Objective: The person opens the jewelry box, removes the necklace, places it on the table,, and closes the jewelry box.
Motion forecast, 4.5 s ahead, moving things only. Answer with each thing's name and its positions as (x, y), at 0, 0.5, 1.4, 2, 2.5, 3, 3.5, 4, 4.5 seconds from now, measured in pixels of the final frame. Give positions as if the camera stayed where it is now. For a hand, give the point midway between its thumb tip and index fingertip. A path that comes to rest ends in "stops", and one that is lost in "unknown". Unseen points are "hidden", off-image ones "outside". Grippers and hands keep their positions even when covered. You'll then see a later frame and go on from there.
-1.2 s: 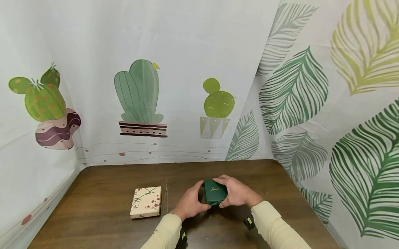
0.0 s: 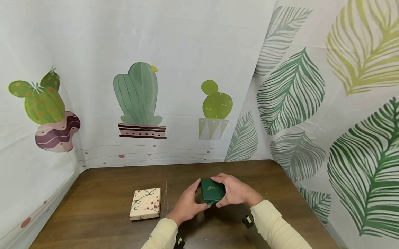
right hand: (215, 193) (213, 193) (209, 191) stops

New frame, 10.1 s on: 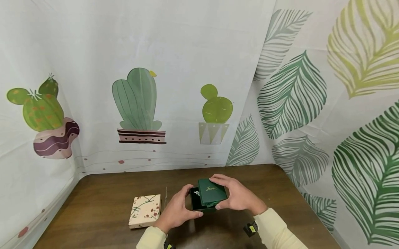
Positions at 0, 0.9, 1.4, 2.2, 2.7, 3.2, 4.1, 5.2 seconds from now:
green jewelry box lid: (212, 192) (217, 190) (219, 189) (225, 188) (227, 188) (229, 188) stops
silver necklace: (197, 193) (200, 195) (199, 195) (198, 195) (198, 195) (197, 195) (195, 196) (195, 202)
right hand: (214, 194) (219, 192) (221, 191) (227, 190) (230, 190) (232, 190) stops

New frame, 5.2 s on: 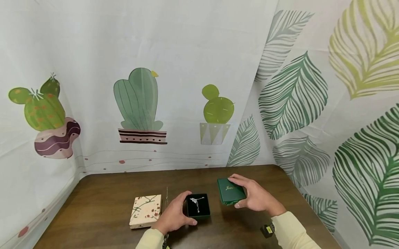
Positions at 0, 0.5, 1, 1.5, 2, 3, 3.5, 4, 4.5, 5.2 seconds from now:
green jewelry box lid: (231, 190) (232, 190) (231, 191) (231, 190) (232, 189) (231, 194) (232, 196) (233, 201) (233, 203) (234, 205)
right hand: (233, 193) (234, 193) (233, 193) (233, 192) (235, 192) (234, 196) (234, 198) (235, 202) (235, 206) (236, 209)

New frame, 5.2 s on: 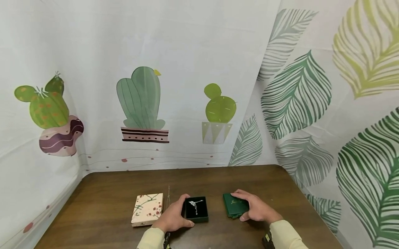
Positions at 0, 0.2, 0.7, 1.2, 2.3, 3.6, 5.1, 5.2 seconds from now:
right hand: (238, 208) (237, 209) (234, 206) (234, 206) (233, 198) (203, 203) (193, 212) (193, 211)

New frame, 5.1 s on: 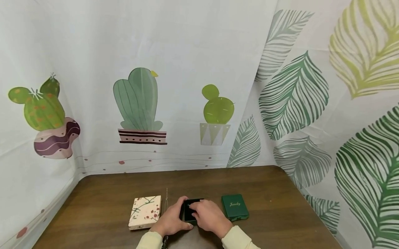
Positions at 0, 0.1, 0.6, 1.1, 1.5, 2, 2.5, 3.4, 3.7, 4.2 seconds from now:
silver necklace: (190, 206) (190, 206) (192, 209) (192, 209) (193, 209) (194, 207) (195, 206) (196, 203) stops
right hand: (192, 214) (191, 213) (192, 210) (193, 209) (193, 207) (195, 203) (196, 201) stops

